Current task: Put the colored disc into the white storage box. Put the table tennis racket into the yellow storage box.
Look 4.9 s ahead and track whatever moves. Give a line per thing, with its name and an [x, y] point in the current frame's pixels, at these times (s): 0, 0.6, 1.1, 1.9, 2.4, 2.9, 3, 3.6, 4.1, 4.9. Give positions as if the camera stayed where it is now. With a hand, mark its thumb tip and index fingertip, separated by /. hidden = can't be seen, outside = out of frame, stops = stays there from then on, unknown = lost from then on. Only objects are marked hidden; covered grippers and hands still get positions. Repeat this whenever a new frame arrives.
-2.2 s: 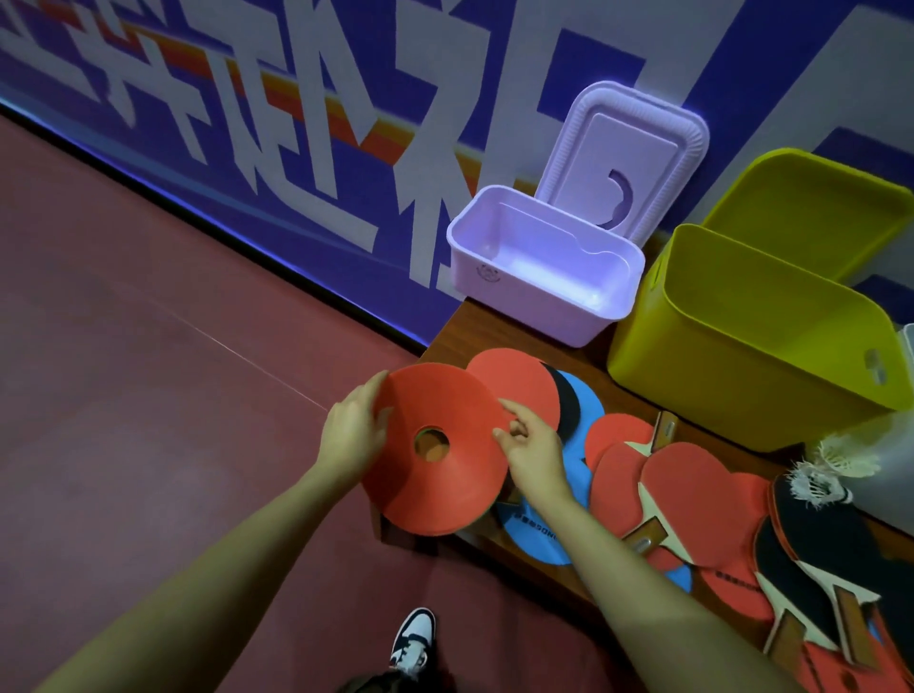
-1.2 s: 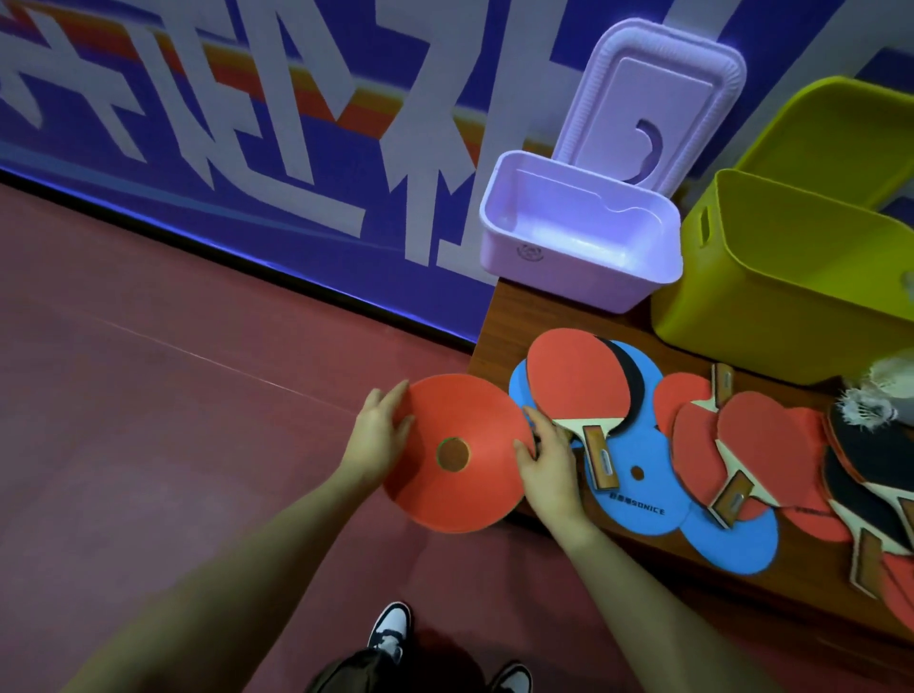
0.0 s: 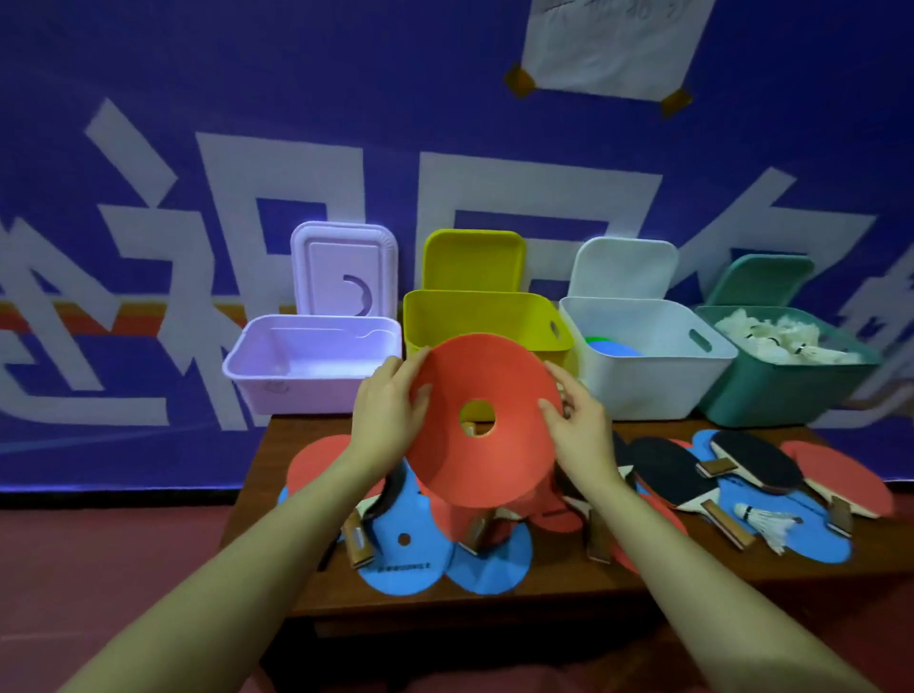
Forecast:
red disc cone: [480, 419] [605, 344] [635, 312] [612, 358] stops
white shuttlecock: [571, 418] [571, 418] [571, 418] [571, 418] [571, 418] [571, 418] [569, 423] [580, 424] [582, 425] [693, 337]
white shuttlecock: [570, 391] [570, 391] [570, 391] [570, 391] [570, 391] [570, 391] [572, 392] [603, 405] [623, 407] [741, 341]
left hand: [424, 387]/[424, 351] [566, 309]/[567, 280] [601, 288]/[605, 266] [596, 334]/[591, 322] [606, 363]/[590, 365] [579, 414]/[562, 410] [583, 417]/[565, 411] [599, 426]/[578, 416] [591, 427]/[572, 404] [705, 337]/[685, 323]
right hand: [540, 402]/[542, 361] [664, 331]/[661, 302] [679, 295]/[675, 275] [661, 334]/[649, 324] [649, 369]/[638, 363] [591, 404]/[580, 382] [586, 406]/[577, 394] [613, 419]/[614, 408] [629, 425]/[634, 421] [759, 344]/[755, 348]

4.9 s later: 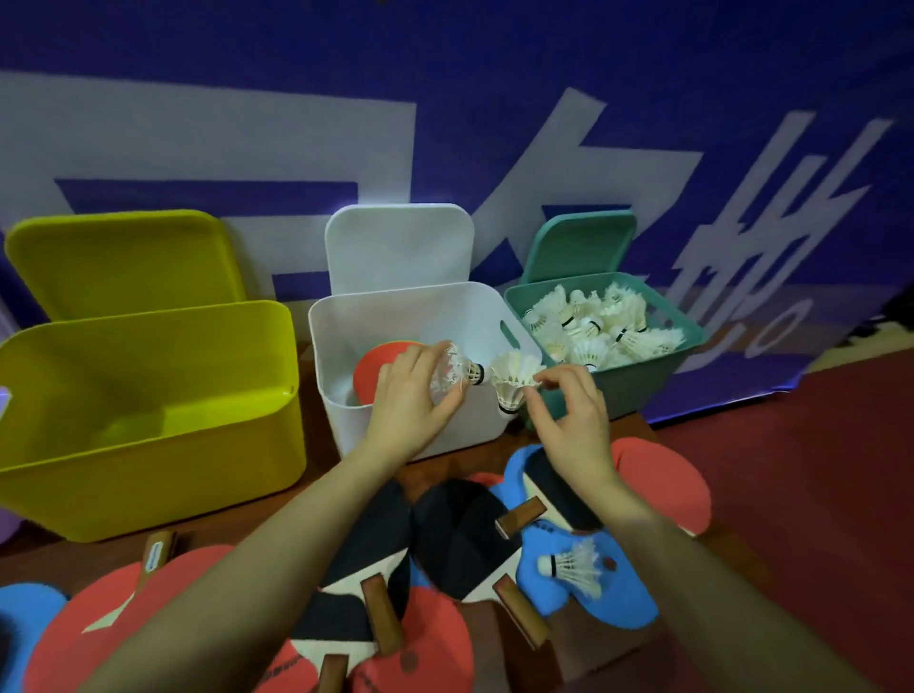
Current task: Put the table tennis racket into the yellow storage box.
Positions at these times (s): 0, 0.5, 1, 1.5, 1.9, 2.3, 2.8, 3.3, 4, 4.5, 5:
white shuttlecock: [460, 370] [566, 307] [553, 313] [543, 318] [535, 321] stops
white shuttlecock: [514, 379] [617, 300] [598, 297] hidden hidden hidden hidden hidden hidden hidden hidden
white shuttlecock: [574, 567] [574, 567] [574, 567] [574, 567] [574, 567] [574, 567] [574, 567] [585, 577] [706, 382] [716, 305] [717, 317]
left hand: [463, 379]/[447, 349] [575, 302]/[567, 267] [561, 324]/[546, 301] [563, 331]/[547, 308] [574, 340]/[557, 310] [575, 381]/[550, 362] [558, 519]/[542, 489] [567, 594]/[549, 548] [649, 390]/[638, 364] [657, 317]/[652, 297] [657, 336]/[633, 322]
right hand: [531, 388]/[535, 385] [634, 302]/[637, 297] [614, 279]/[611, 279] [584, 317]/[576, 294] [609, 322]/[603, 298] [618, 362]/[599, 349] [592, 500]/[571, 484] [577, 586]/[566, 547] [673, 390]/[659, 368] [677, 321]/[671, 302] [665, 327]/[651, 315]

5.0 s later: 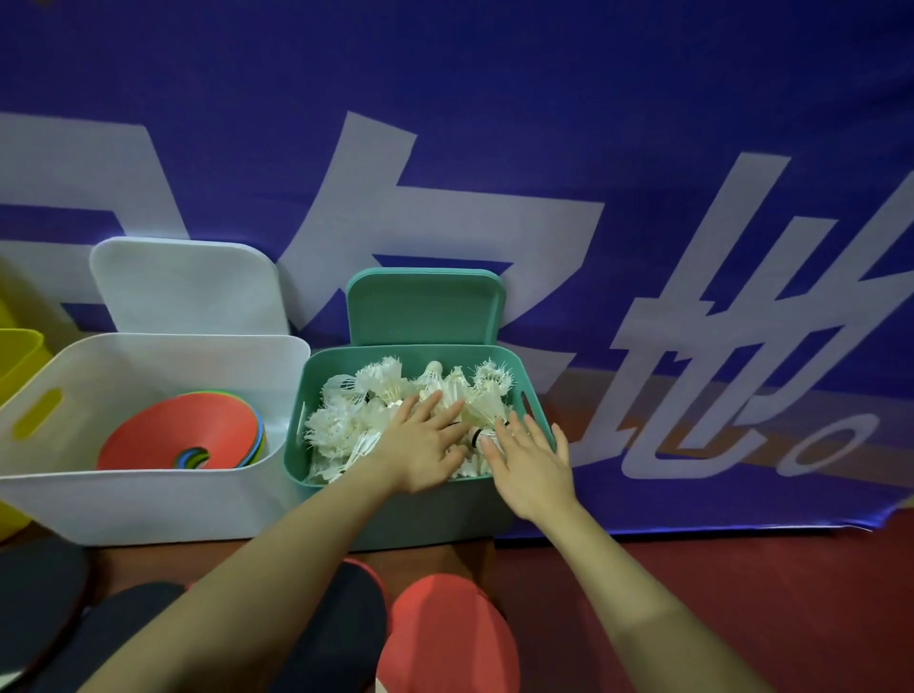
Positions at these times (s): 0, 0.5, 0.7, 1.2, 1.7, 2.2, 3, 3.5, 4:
white shuttlecock: [483, 443] [425, 473] [425, 473] hidden hidden hidden hidden hidden hidden
black table tennis racket: [31, 600] [31, 600] [31, 600] [31, 600] [31, 600] [31, 600] [31, 600] [22, 611] [18, 620]
left hand: [465, 446]/[470, 417] [438, 450]/[438, 414] [371, 464]/[373, 422] outside/[19, 539] outside outside outside outside outside
right hand: [486, 435]/[497, 411] [473, 443]/[481, 409] [434, 456]/[439, 418] [130, 576]/[162, 532] outside outside outside outside outside

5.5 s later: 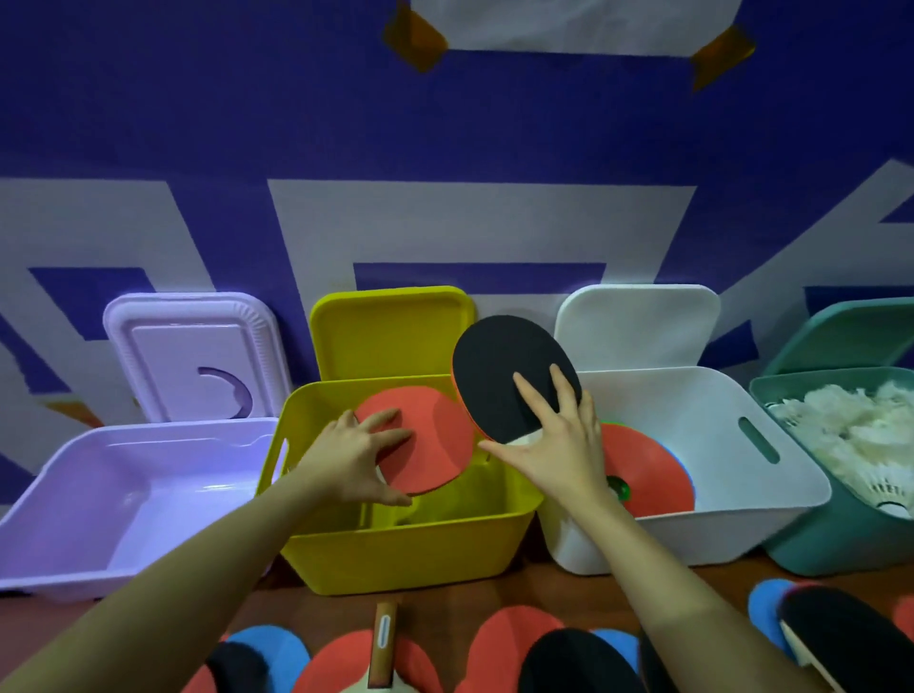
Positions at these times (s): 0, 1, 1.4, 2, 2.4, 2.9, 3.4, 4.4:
red table tennis racket: [411, 440] [411, 511] [411, 511] hidden hidden hidden hidden hidden
black table tennis racket: [516, 379] [396, 430] [406, 465] [380, 488] stops
black table tennis racket: [237, 669] [237, 669] [237, 669] [237, 669] [237, 669] [237, 669] [237, 669] outside
left hand: [410, 504]/[411, 427] [379, 484]/[371, 401] [397, 509]/[391, 439] [336, 465]/[335, 444] [190, 563]/[212, 521] outside outside outside
right hand: [481, 443]/[520, 373] [401, 492]/[393, 419] [418, 517]/[405, 454] [389, 450]/[386, 419] [292, 527]/[302, 496] outside/[178, 678] outside outside

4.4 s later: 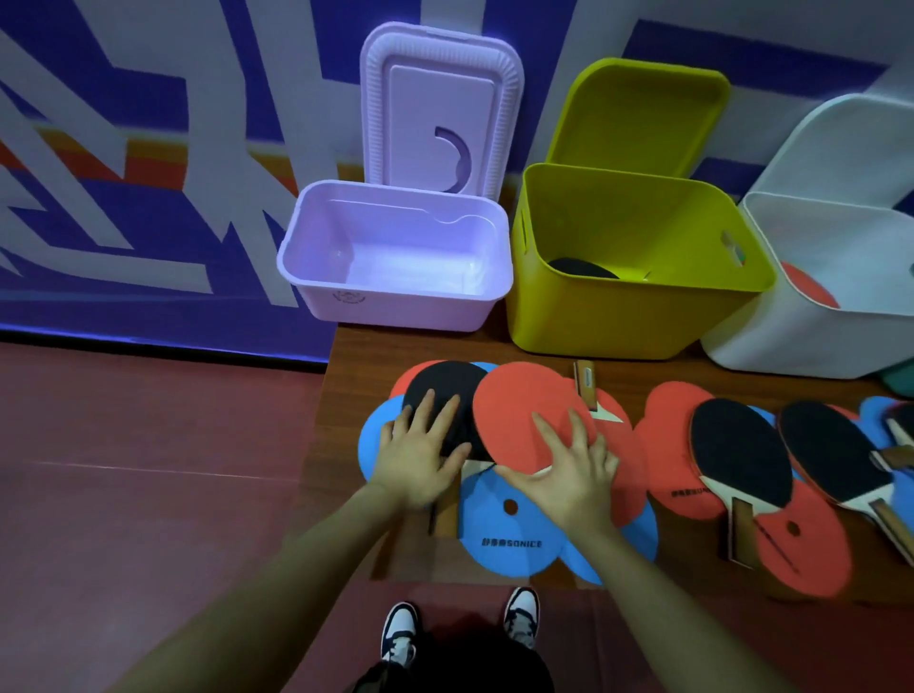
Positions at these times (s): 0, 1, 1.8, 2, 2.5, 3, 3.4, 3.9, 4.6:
red table tennis racket: [531, 419] [541, 416] [583, 320] [617, 281] [764, 179] [728, 176] [650, 206] [597, 269] [595, 266]
black table tennis racket: [447, 409] [441, 422] [475, 308] [507, 268] [675, 158] [660, 248] [716, 242] [716, 242] hidden
left hand: [470, 446]/[456, 394] [476, 481]/[449, 409] [482, 397]/[474, 316] [522, 360]/[509, 275] [670, 236]/[644, 174] [653, 290]/[634, 218] [668, 242]/[630, 171] [599, 287]/[582, 247] [633, 234]/[596, 219]
right hand: [496, 465]/[536, 415] [520, 462]/[550, 407] [552, 396]/[594, 318] [592, 354]/[633, 277] [743, 233]/[785, 172] [729, 220]/[745, 167] [659, 251]/[654, 193] [614, 282]/[602, 242] [655, 244]/[641, 242]

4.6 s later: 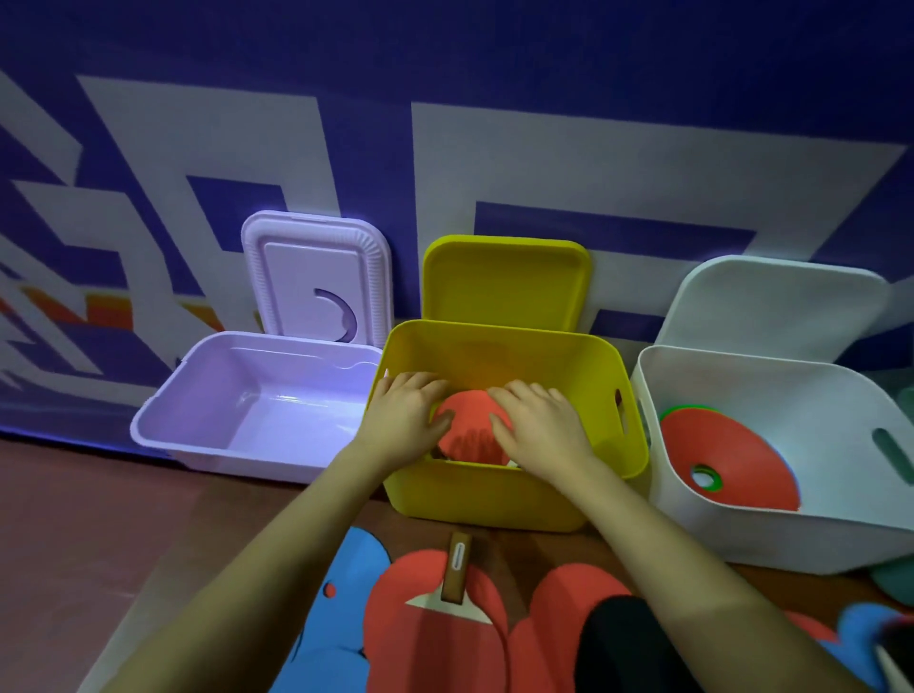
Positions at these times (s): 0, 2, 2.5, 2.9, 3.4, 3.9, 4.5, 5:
red table tennis racket: [443, 643] [425, 683] [396, 676] [396, 670] [424, 652] [497, 616] stops
black table tennis racket: [628, 650] [628, 650] [628, 650] [628, 650] [628, 650] [638, 659] [623, 659] [635, 671]
left hand: [458, 412]/[450, 384] [400, 660]/[424, 592] outside/[359, 626] outside/[396, 639] outside/[418, 650] outside/[496, 604] outside/[493, 597] outside/[500, 615]
right hand: [494, 420]/[497, 410] outside/[486, 677] outside/[416, 681] outside/[417, 677] outside/[446, 666] outside/[652, 660] outside/[634, 659] outside/[643, 682]

